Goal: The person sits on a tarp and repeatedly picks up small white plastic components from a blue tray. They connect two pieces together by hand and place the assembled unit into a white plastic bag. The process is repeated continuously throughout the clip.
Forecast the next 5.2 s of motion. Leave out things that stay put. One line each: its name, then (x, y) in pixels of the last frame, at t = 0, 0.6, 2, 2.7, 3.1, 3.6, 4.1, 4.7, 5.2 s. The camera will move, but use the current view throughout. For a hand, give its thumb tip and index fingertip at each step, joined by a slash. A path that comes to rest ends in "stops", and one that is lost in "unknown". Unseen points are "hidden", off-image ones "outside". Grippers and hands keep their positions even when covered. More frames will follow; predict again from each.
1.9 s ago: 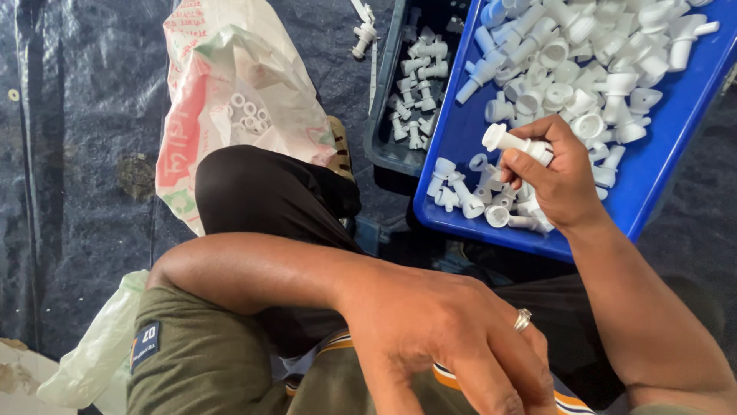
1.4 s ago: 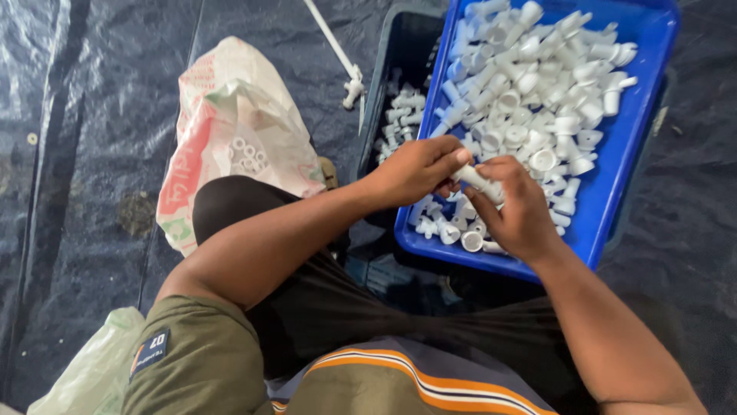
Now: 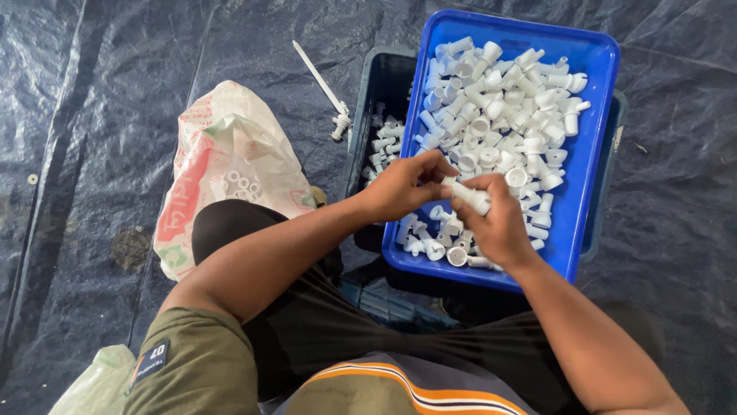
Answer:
white plastic tap fitting: (407, 226) (407, 226) (407, 226) (407, 226) (407, 226) (407, 226) (405, 202) (430, 176) (445, 174)
white plastic ring nut: hidden hidden hidden hidden hidden hidden hidden (416, 176) (431, 168)
left hand: (451, 192)/(454, 175) (453, 206)/(459, 164) (454, 197)/(454, 173) (384, 145)/(368, 126) (402, 156)/(383, 137) (406, 162)/(384, 141) (405, 161)/(391, 146) (419, 152)/(438, 166) (429, 159)/(439, 150)
right hand: (458, 199)/(470, 185) (467, 196)/(470, 182) (465, 192)/(465, 185) (438, 218)/(428, 206) (424, 212)/(425, 200) (417, 210)/(413, 196) (423, 201)/(425, 196) (457, 182)/(462, 177) (455, 183)/(479, 167)

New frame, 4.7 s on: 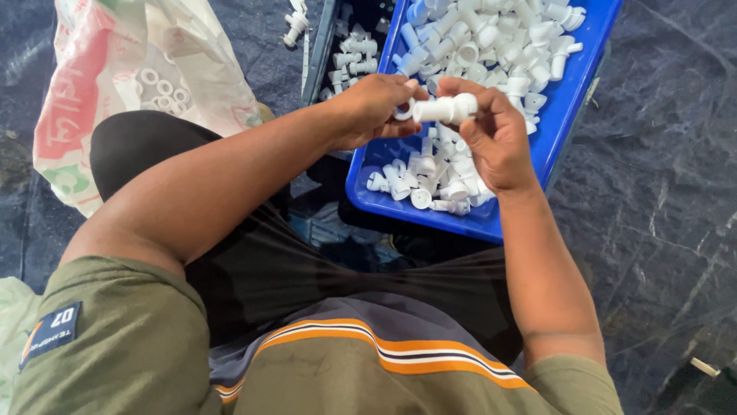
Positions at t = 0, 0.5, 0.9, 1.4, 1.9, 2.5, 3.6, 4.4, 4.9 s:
white plastic tap fitting: (444, 110) (452, 109) (452, 113) (445, 121) (456, 119) (466, 118) (472, 120) (477, 124) (484, 127)
white plastic ring nut: (403, 110) (423, 102) (428, 100) (430, 105) (438, 106) (448, 106) (451, 105) hidden hidden
left hand: (412, 80)/(428, 102) (425, 90)/(434, 82) (430, 88)/(434, 94) (430, 112)/(439, 95) (437, 111)/(435, 98) (458, 126)/(468, 98) (460, 120)/(463, 100) (460, 102)/(452, 101) (466, 105)/(457, 108)
right hand: (460, 121)/(465, 116) (453, 123)/(484, 107) (451, 125)/(467, 103) (449, 124)/(442, 125) (450, 128)/(451, 119) (471, 115)/(460, 113) (468, 137)/(482, 113) (471, 138)/(492, 117) (476, 137)/(498, 118)

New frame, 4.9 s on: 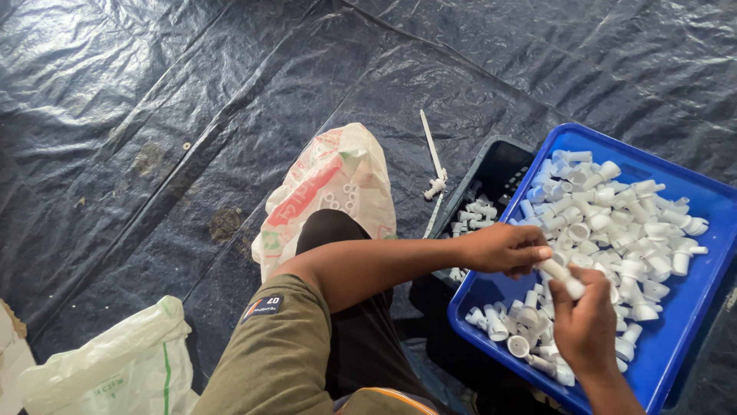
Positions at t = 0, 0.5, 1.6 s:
left hand: (547, 256)/(540, 259) (554, 254)/(553, 272) (541, 290)/(557, 259)
right hand: (555, 285)/(577, 275) (548, 293)/(573, 281) (564, 289)/(558, 274)

